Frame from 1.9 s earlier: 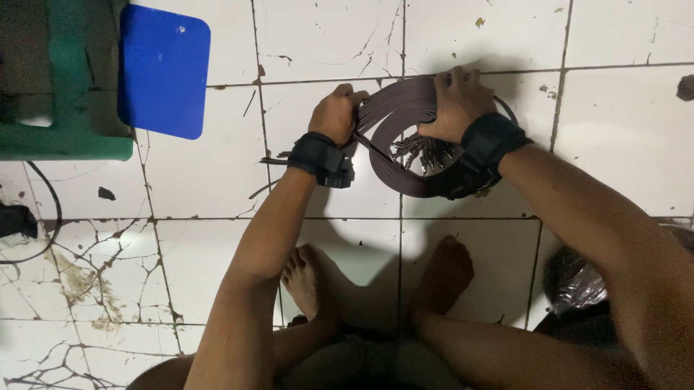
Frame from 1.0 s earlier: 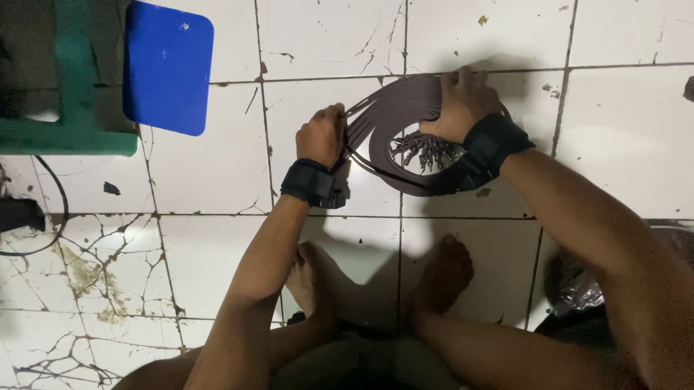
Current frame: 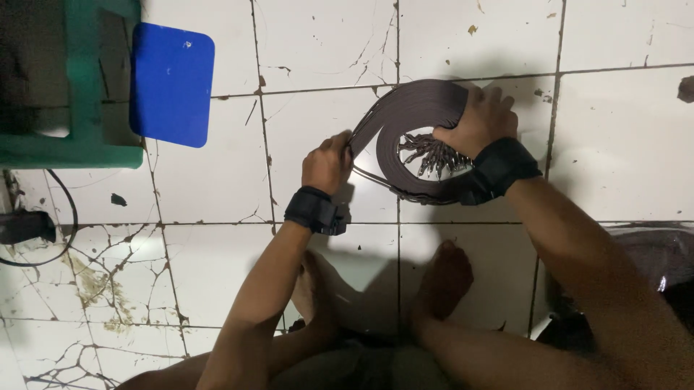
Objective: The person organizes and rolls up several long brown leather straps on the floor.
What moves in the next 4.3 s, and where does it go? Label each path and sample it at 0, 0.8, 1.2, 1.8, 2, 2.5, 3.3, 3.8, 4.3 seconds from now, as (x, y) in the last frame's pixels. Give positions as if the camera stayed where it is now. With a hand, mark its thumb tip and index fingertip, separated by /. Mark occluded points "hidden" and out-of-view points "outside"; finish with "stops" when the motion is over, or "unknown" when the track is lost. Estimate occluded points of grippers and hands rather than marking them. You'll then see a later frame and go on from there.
coiled bundle of brown leather straps: (429, 143) (428, 140) (439, 135) stops
left hand: (348, 149)/(347, 125) (350, 155)/(345, 147) (357, 124)/(357, 124) (358, 121)/(369, 107) (362, 117)/(378, 98) (360, 140)/(360, 133) (367, 164)/(368, 158) (373, 173)/(368, 147) (371, 176)/(369, 139)
right hand: (437, 133)/(476, 90) (438, 132)/(484, 97) (454, 133)/(505, 113) stops

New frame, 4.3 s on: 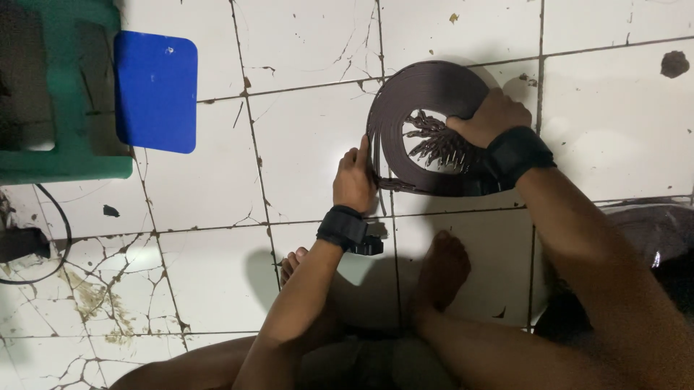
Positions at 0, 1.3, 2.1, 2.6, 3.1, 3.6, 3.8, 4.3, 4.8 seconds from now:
left hand: (365, 172)/(361, 134) (382, 184)/(372, 151) (382, 185)/(371, 160) (383, 183)/(373, 159) (389, 186)/(382, 162) (390, 190)/(385, 170) (402, 199)/(391, 167) (405, 196)/(447, 136) (399, 203)/(449, 146)
right hand: (448, 127)/(496, 102) (449, 128)/(494, 105) (449, 127)/(496, 103) (448, 128)/(497, 103) (449, 125)/(497, 102) (450, 126)/(493, 104) (448, 127)/(497, 103) (452, 127)/(501, 101) (465, 114)/(509, 113)

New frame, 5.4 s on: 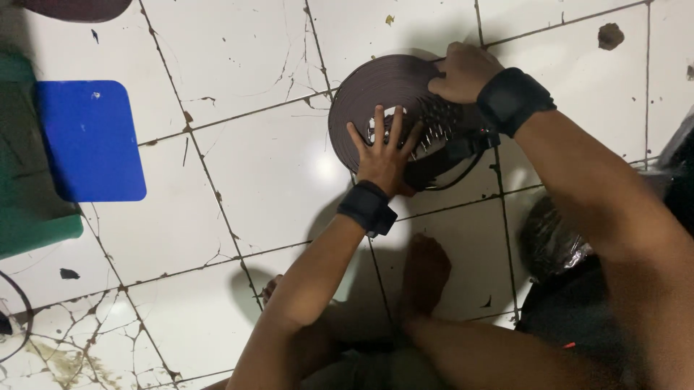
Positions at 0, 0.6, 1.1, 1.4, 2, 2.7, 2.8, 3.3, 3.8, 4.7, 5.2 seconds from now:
coiled bundle of brown leather straps: (403, 124) (399, 123) (399, 124) (400, 124) (401, 124) (406, 122) (404, 123) (395, 123) (415, 122) (391, 125) (377, 113)
left hand: (414, 197)/(420, 125) (412, 201)/(432, 123) (414, 202)/(433, 125) (415, 199)/(434, 124) (413, 201)/(435, 126) (414, 193)/(435, 122) (414, 194)/(436, 123) (410, 188)/(430, 123) (378, 189)/(397, 150) (373, 133)/(328, 134) (391, 126)/(322, 86)
right hand: (435, 85)/(449, 71) (438, 83)/(433, 71) (441, 64)/(433, 62) (438, 71)/(435, 62) (455, 89)/(451, 70) (439, 166)/(444, 160) (452, 127)/(459, 110) (410, 103)/(429, 61) (444, 123)/(480, 93) (438, 151)/(437, 171) (420, 169)/(404, 173)

